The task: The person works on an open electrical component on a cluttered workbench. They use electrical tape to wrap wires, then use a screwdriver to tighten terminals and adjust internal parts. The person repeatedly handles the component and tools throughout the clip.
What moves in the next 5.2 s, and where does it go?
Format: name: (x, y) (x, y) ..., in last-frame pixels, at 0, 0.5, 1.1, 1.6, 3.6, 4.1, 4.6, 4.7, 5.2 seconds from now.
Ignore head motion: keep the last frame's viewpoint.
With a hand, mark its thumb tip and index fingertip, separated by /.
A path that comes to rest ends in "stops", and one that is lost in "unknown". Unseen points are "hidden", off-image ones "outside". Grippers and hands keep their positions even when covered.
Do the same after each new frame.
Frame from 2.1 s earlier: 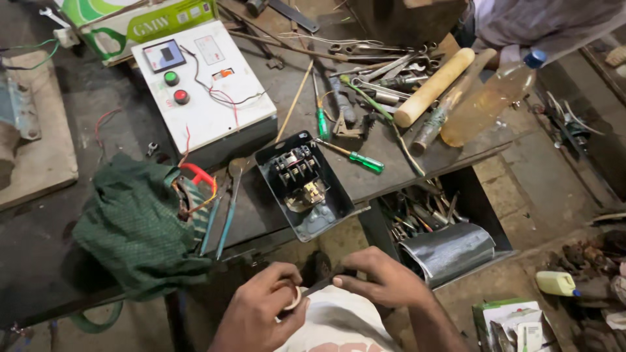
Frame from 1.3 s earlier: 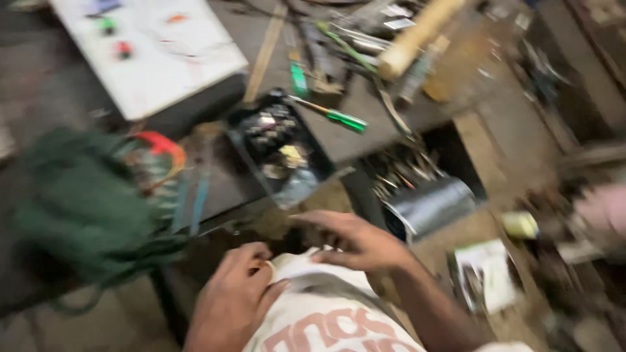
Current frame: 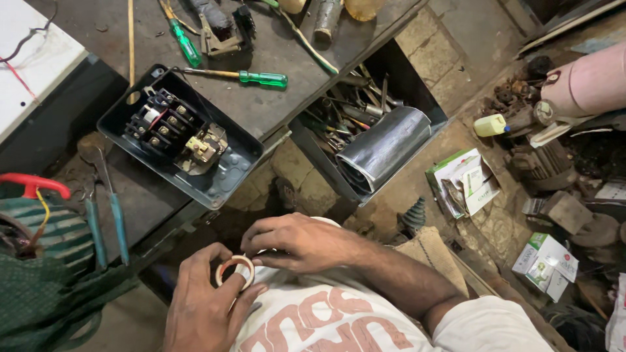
roll of black electrical tape: (235, 273) (224, 251) (232, 276) (246, 277) hidden hidden hidden hidden hidden
rolled dark grey sheet: (383, 148) (383, 148) (383, 148) (383, 148) (400, 128) (467, 108) (492, 114) (470, 141) (478, 191)
short strip of black tape: hidden hidden hidden hidden hidden (544, 99) (591, 147) (568, 155) (551, 198)
left hand: (261, 291)/(248, 271) (249, 268)/(237, 251) (265, 276)/(251, 288) (270, 284)/(252, 303) unknown
right hand: (259, 266)/(249, 255) (260, 250)/(252, 242) (278, 277)/(276, 262) (276, 261)/(277, 258) (376, 164)/(374, 119) (504, 132)/(552, 92) (559, 147)/outside (519, 159)/(590, 145) (521, 215)/(569, 194)

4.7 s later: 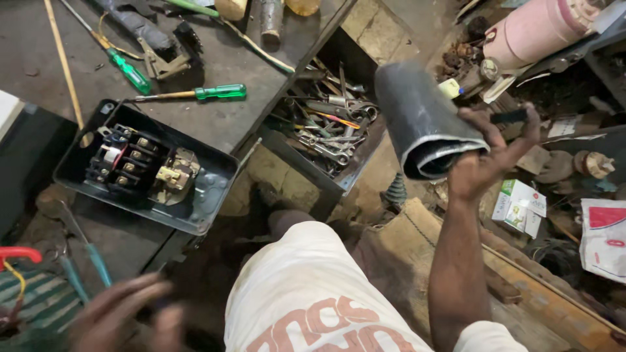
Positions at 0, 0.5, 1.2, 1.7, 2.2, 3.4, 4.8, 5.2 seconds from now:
rolled dark grey sheet: (425, 119) (437, 164) (443, 130) (440, 143) (378, 102) (351, 118) stops
steel scissors: hidden hidden (386, 53) outside outside hidden hidden hidden
open black starter switch box: (147, 166) (147, 166) (147, 166) (147, 166) (147, 166) (147, 166) (147, 166) (162, 176)
short strip of black tape: (509, 116) (502, 153) (498, 111) (498, 119) hidden (259, 173) (243, 184) (220, 171)
left hand: (166, 291)/(145, 277) (341, 100)/(341, 85) (360, 76)/(355, 83) outside (341, 106)/(326, 87) (225, 225)/(210, 222) (67, 114)/(55, 110) (142, 128)/(127, 115)
right hand: (470, 127)/(524, 105) (481, 174)/(515, 146) (479, 128)/(505, 106) (481, 140)/(507, 113) (406, 131)/(406, 103) (262, 188)/(257, 148) (260, 193)/(258, 180) (286, 191)/(284, 184)

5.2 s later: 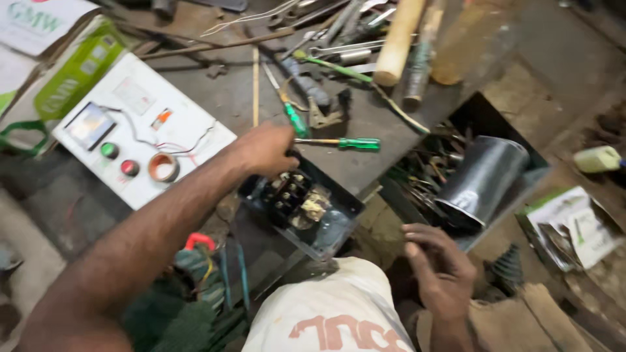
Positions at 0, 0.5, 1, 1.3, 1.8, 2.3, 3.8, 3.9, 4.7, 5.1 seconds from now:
short strip of black tape: (358, 213) (336, 194) (317, 177) (305, 171) (300, 171) (289, 164) (290, 165) (288, 167) (295, 175) (293, 171)
left hand: (297, 161)/(288, 149) (310, 156)/(302, 167) (288, 174)/(288, 173) (293, 187)/(289, 175) (294, 178)/(285, 176) (279, 186)/(289, 166) (274, 190)/(281, 176) (271, 192)/(286, 175) (289, 174)/(283, 187) (286, 188)/(286, 178)
right hand: (411, 244)/(411, 236) (382, 201)/(385, 191) (330, 183)/(331, 173) (314, 175)/(316, 166) (311, 173)/(314, 163) (296, 168)/(297, 157) (291, 175)/(290, 163) (289, 176)/(287, 164) (304, 188)/(310, 173) (292, 179)/(291, 168)

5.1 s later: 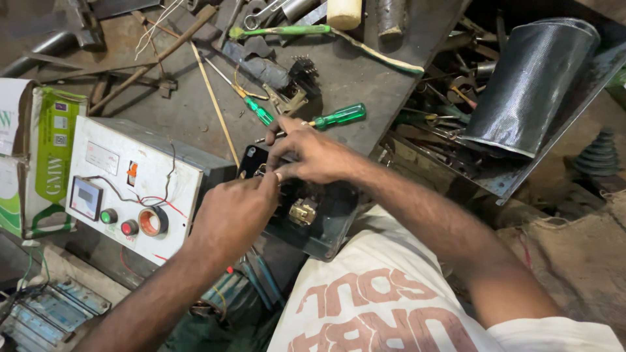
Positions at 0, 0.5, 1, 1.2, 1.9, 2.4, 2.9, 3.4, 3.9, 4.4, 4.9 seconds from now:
short strip of black tape: (274, 173) (280, 176) (276, 182) (276, 180) (277, 184) (277, 186) (276, 182) (279, 185) (282, 188) (282, 188) (274, 187)
left hand: (270, 199)/(267, 187) (273, 187)/(267, 191) (269, 184)/(271, 195) (271, 188)/(270, 191) (264, 202)/(269, 185) (272, 185)/(269, 201) (267, 187)/(266, 189) (262, 204)/(273, 182) (277, 188)/(274, 202) (266, 194)/(263, 198) (271, 195)/(265, 197)
right hand: (279, 179)/(274, 168) (291, 177)/(283, 163) (290, 192)/(287, 178) (284, 180)/(281, 171) (271, 184)/(259, 173) (286, 210)/(285, 177) (291, 187)/(284, 176) (276, 185)/(268, 174) (299, 197)/(291, 174) (299, 172)/(294, 164) (280, 189)/(279, 181)

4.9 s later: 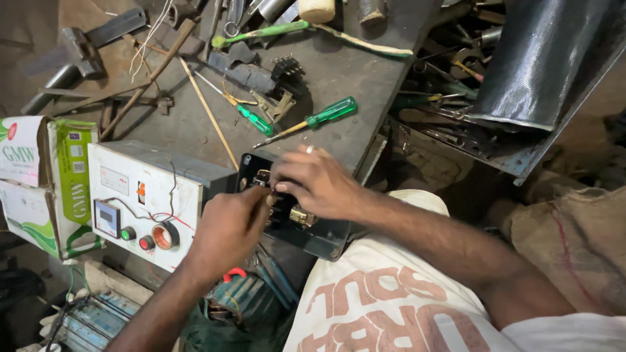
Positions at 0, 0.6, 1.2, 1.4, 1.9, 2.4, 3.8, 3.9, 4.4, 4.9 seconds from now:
open black starter switch box: (292, 207) (297, 209) (293, 211) (297, 211) (298, 207) (292, 213) (297, 203) (297, 203) (308, 212) (282, 203)
left hand: (269, 200)/(266, 202) (269, 205)/(266, 203) (272, 195)/(274, 206) (274, 204)/(270, 201) (270, 212)/(274, 198) (273, 200)/(278, 212) (267, 187)/(264, 182) (268, 185)/(263, 173) (297, 210)/(292, 178) (291, 278)/(276, 258)
right hand: (279, 192)/(277, 185) (278, 190)/(269, 179) (292, 200)/(282, 188) (283, 197)/(279, 188) (280, 194)/(270, 187) (290, 207)/(280, 188) (285, 193)/(280, 176) (291, 190)/(285, 169) (431, 211)/(430, 199) (424, 163)/(423, 147)

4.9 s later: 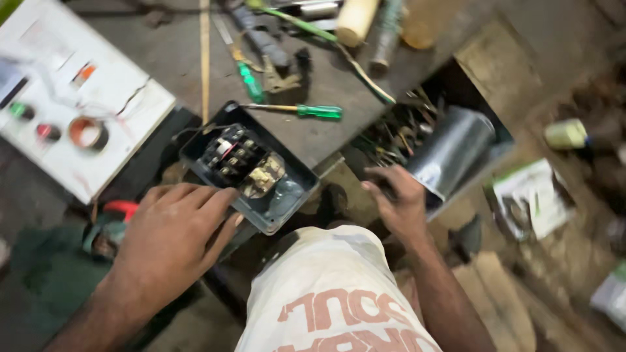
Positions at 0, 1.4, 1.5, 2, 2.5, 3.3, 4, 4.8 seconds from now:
roll of black electrical tape: (88, 134) (86, 139) (85, 140) (246, 214) (255, 229) (265, 226) (266, 232) (273, 231)
left hand: (239, 224)/(231, 202) (70, 138)/(66, 129) (91, 148)/(84, 135) (236, 268)/(228, 251) (240, 284)/(220, 266) (241, 289)/(226, 281) (248, 287)/(235, 281) (252, 288)/(238, 278)
right hand: (369, 184)/(373, 173) (346, 172)/(348, 163) (345, 170)/(347, 157) (265, 235)/(256, 215) (269, 232)/(257, 223) (267, 243)/(245, 239) (276, 235)/(259, 230) (281, 231)/(273, 217)

